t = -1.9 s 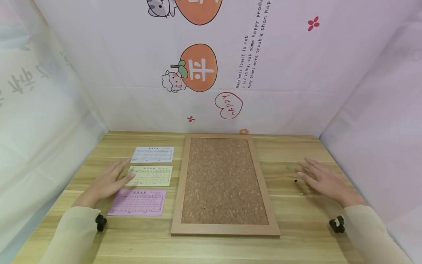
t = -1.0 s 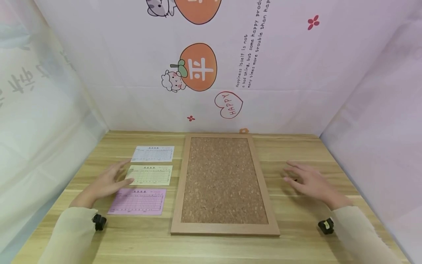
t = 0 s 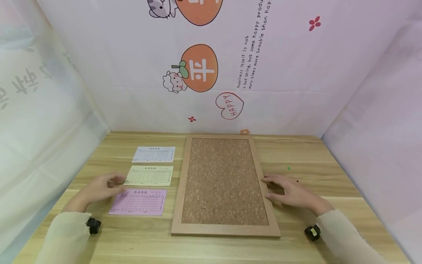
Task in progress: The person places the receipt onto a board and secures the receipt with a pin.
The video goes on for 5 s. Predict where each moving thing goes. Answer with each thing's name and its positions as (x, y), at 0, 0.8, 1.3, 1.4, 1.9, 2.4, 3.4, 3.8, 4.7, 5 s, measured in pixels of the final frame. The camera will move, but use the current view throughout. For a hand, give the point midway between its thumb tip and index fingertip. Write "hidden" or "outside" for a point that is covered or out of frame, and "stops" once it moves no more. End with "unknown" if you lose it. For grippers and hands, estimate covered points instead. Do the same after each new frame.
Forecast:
white paper receipt: (154, 155) (154, 155) (154, 155) (154, 155) (154, 155) (155, 154) (154, 153) (154, 151) (156, 145) (158, 144)
left hand: (131, 184) (138, 162) (142, 155) (143, 154) (143, 155) (144, 156) (143, 153) (140, 148) (138, 145) (142, 144)

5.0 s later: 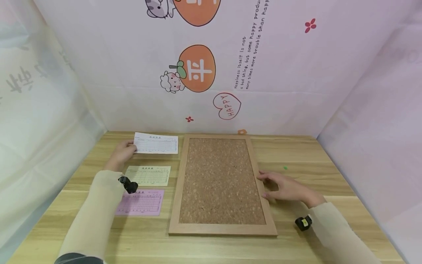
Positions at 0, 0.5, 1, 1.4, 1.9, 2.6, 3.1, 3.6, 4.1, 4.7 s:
white paper receipt: (156, 144) (163, 145) (177, 145) (188, 146) (197, 149) (207, 150) (212, 150) (215, 150) (218, 151) (219, 154)
left hand: (140, 145) (148, 146) (161, 147) (172, 147) (182, 149) (192, 150) (195, 149) (199, 149) (204, 152) (204, 154)
right hand: (264, 185) (263, 178) (259, 170) (253, 165) (244, 158) (235, 154) (235, 152) (237, 151) (241, 152) (241, 154)

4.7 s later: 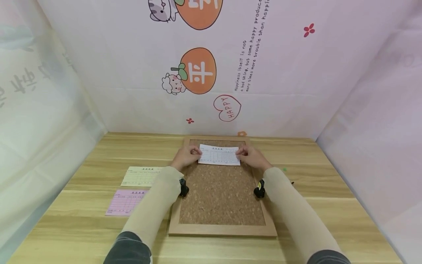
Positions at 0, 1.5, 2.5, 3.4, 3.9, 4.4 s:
right hand: (241, 156) (242, 157) (241, 157) (256, 152) (275, 155) (290, 164)

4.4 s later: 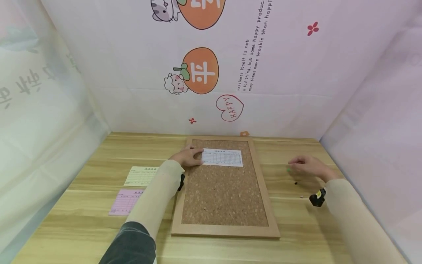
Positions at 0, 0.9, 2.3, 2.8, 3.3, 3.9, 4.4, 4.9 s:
green push pin: hidden (288, 170) (286, 165) (271, 156) (251, 153) (233, 152) (225, 151) (221, 151)
right hand: (293, 164) (292, 170) (291, 164) (276, 156) (256, 151) (237, 150) (229, 149) (226, 149)

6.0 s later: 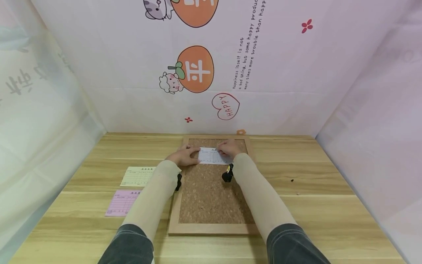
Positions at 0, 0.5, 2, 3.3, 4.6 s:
right hand: (222, 149) (223, 149) (224, 152) (224, 150) (243, 157)

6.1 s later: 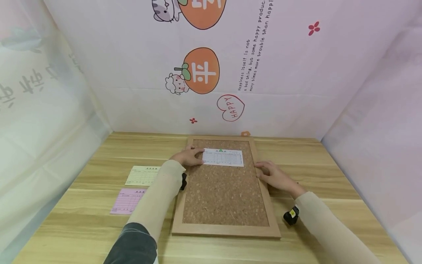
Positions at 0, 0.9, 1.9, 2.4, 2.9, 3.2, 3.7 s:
left hand: (208, 155) (206, 154) (179, 161) (163, 164) (149, 169) (145, 171) (140, 172)

